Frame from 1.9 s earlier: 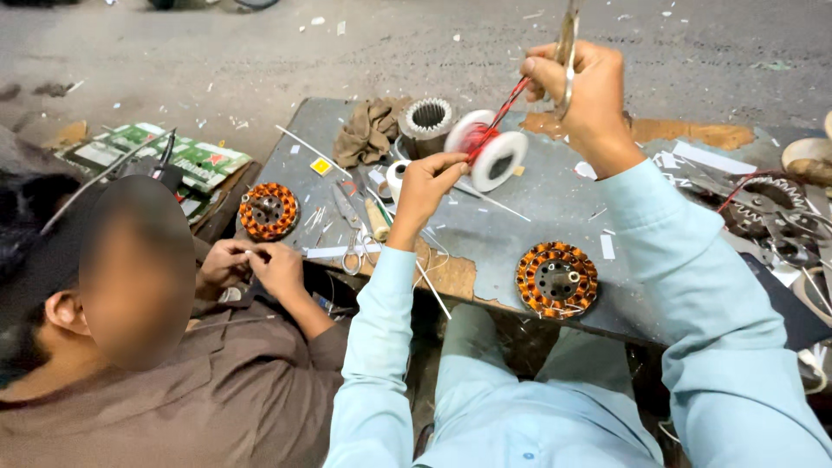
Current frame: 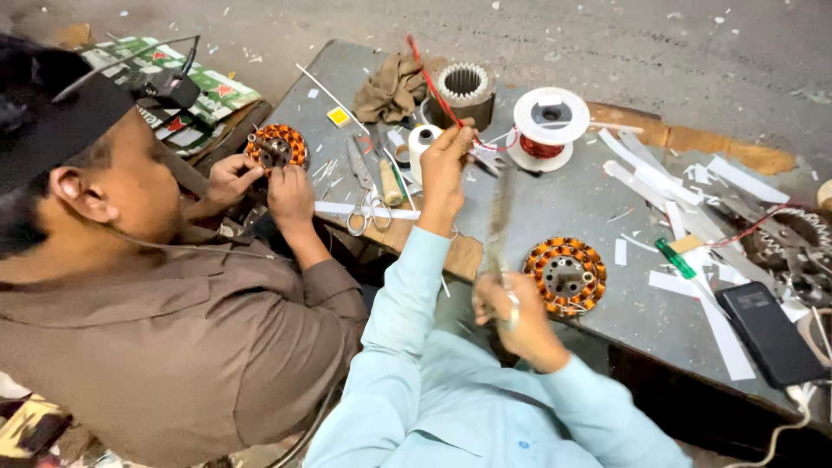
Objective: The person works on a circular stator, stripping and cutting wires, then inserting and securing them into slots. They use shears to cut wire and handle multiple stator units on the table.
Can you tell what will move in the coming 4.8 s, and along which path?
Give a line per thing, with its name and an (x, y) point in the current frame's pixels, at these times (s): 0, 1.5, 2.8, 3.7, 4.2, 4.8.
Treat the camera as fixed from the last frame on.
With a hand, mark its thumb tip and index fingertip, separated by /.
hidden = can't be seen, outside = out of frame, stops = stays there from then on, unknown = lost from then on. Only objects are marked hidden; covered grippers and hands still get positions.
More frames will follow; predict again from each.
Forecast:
large metal shears: (499, 247) (665, 179) (770, 267) hidden hidden (661, 121)
bunch of red and black twisted wires: (438, 91) (505, 170) (711, 226) hidden hidden (574, 186)
left hand: (467, 132)/(471, 126) (540, 200)/(548, 197) (403, 70)/(393, 76) unknown
right hand: (481, 288)/(480, 303) (571, 212)/(574, 198) (715, 237)/(726, 236) unknown

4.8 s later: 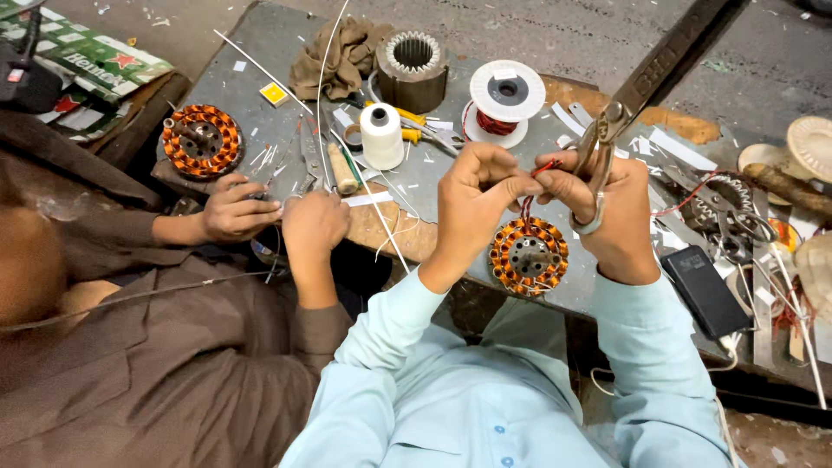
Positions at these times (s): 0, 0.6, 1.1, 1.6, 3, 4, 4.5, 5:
large metal shears: (624, 110) (635, 83) (728, 31) (435, 225) (420, 183) (412, 181) (563, 258) (652, 203)
bunch of red and black twisted wires: (536, 179) (536, 155) (564, 102) (383, 49) (337, 98) (320, 96) (499, 175) (485, 189)
left hand: (526, 181)/(511, 168) (545, 182)/(534, 133) (512, 142)/(514, 121) (417, 100)/(421, 94) (396, 127)/(397, 119) (385, 130)/(389, 129) (451, 203)/(450, 193) (500, 213)/(499, 207)
right hand: (545, 176)/(544, 166) (554, 151)/(550, 146) (627, 63)/(625, 59) (424, 273)/(422, 281) (416, 220)/(402, 223) (410, 229)/(407, 239) (538, 353)/(561, 331) (603, 244)/(599, 227)

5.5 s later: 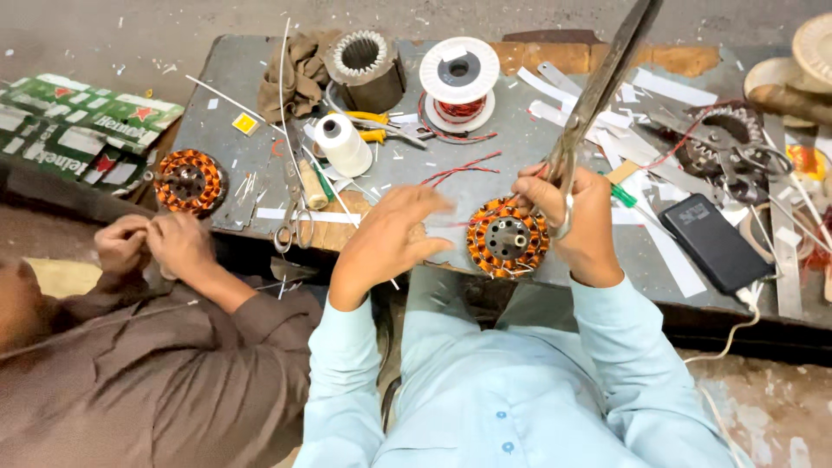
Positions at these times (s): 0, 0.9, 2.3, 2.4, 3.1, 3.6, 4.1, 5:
large metal shears: (578, 124) (569, 178) (704, 287) (681, 283) (541, 258) (554, 249) (548, 246) (614, 228)
single red lead wire: (487, 217) (472, 205) (467, 250) (466, 253) (463, 230) (474, 226) (466, 234) hidden
left hand: (456, 238)/(452, 200) (464, 223)/(461, 212) (532, 258)/(549, 250) (538, 274)/(551, 247) (451, 241)/(452, 226) (457, 235)/(463, 222) (456, 239)/(459, 227) (527, 366)/(529, 350)
right hand: (525, 181)/(523, 178) (505, 209)/(507, 204) (635, 239)/(634, 228) (597, 243)/(597, 238) (513, 326)/(541, 278) (528, 302)/(565, 272) (539, 281)/(574, 281) (543, 371)/(524, 338)

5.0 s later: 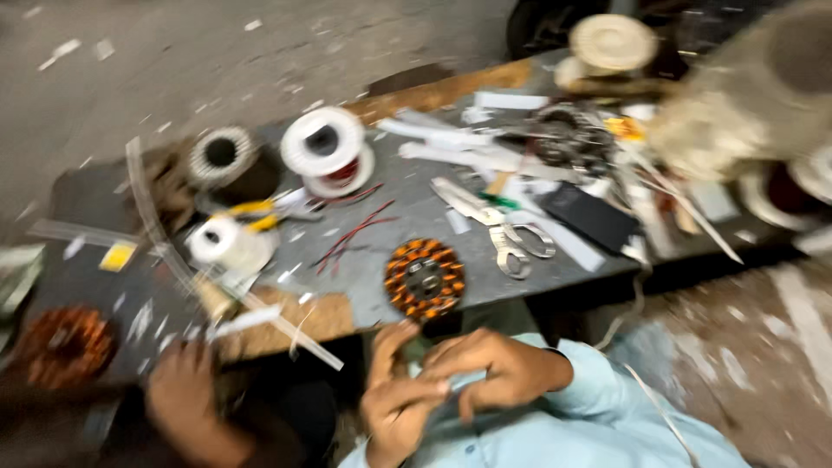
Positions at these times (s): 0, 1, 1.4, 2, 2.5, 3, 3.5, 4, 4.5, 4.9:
single red lead wire: hidden hidden hidden (441, 305) (438, 310) (445, 317) (452, 323) (458, 329) (445, 312) (439, 307)
round stator with copper coils: (424, 278) (424, 278) (424, 278) (400, 270) (410, 268) (404, 280) (424, 288) stops
left hand: (447, 398)/(442, 383) (142, 406)/(50, 431) (251, 402)/(235, 389) (454, 364)/(467, 342) (454, 355)/(461, 340) (435, 365)/(425, 360) (412, 337)/(407, 320) (387, 376)/(381, 371) (401, 353)/(394, 327) (392, 336)/(383, 331)
right hand: (461, 397)/(434, 373) (485, 280)/(477, 277) (490, 256)/(482, 250) (417, 279)/(413, 279) (417, 279)/(411, 275) (408, 297)/(402, 290) (450, 298)/(447, 294) (431, 348)/(425, 342) (446, 317)/(440, 306) (420, 330)/(411, 319)

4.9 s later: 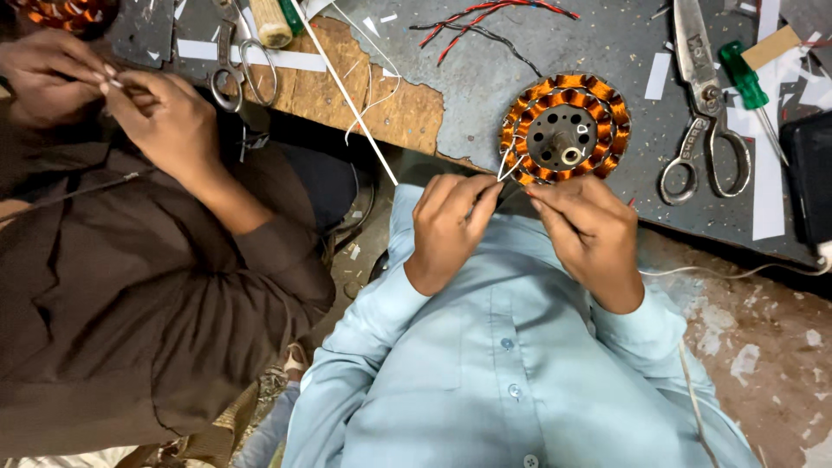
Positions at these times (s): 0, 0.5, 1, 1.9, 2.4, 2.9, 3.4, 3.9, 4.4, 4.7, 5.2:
single red lead wire: (585, 198) (598, 201) (604, 204) (618, 195) (623, 202) (619, 208) (613, 200) (617, 195) (616, 201) (615, 204) (617, 197)
left hand: (497, 189)/(492, 180) (490, 190)/(494, 178) (495, 193)/(493, 180) (499, 217)/(485, 196) (497, 152)/(494, 145) (496, 247)/(507, 218) (493, 214)/(491, 203) (492, 198)/(497, 194) (494, 194)/(496, 189) (485, 176)/(488, 166) (501, 204)/(501, 193)
right hand: (537, 205)/(537, 188) (509, 190)/(505, 175) (507, 191)/(506, 181) (509, 195)/(509, 182) (509, 194)/(508, 182) (512, 196)/(513, 184) stops

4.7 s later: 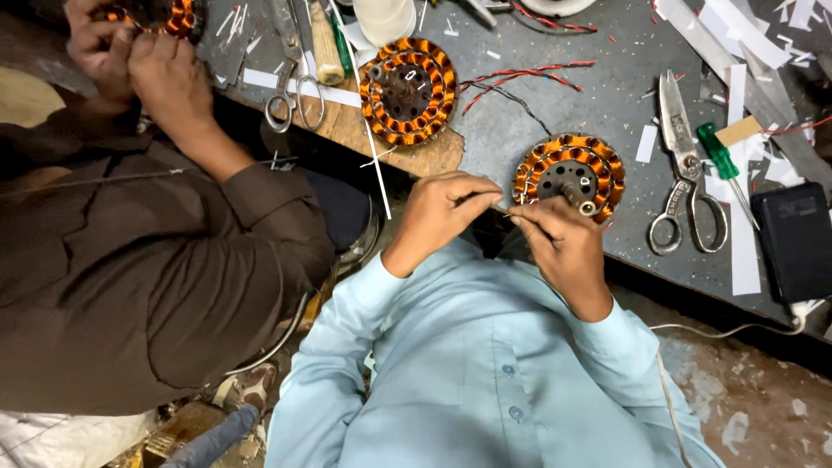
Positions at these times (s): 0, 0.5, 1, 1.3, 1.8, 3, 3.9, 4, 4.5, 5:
large metal shears: (686, 165) (686, 165) (686, 165) (686, 165) (686, 165) (686, 165) (686, 165) (686, 165) (686, 165) (668, 245)
single red lead wire: (603, 226) (604, 220) (605, 220) (605, 222) (607, 231) (604, 233) (608, 233) (608, 236) (569, 231) (559, 230)
left hand: (491, 196)/(494, 188) (504, 220)/(505, 212) (493, 199)/(492, 192) (497, 210)/(499, 203) (491, 191)/(490, 184) (502, 225)/(503, 216) (500, 221)/(501, 217) (500, 217)/(500, 210) (509, 217)/(514, 204) (492, 217)/(494, 206)
right hand: (514, 217)/(515, 207) (518, 213)/(516, 202) (517, 212)/(517, 203) (521, 214)/(519, 205) (519, 217)/(512, 203) (517, 218)/(516, 209) (519, 221)/(517, 211) (521, 221)/(519, 212) (600, 230)/(608, 219) (643, 297)/(678, 277)

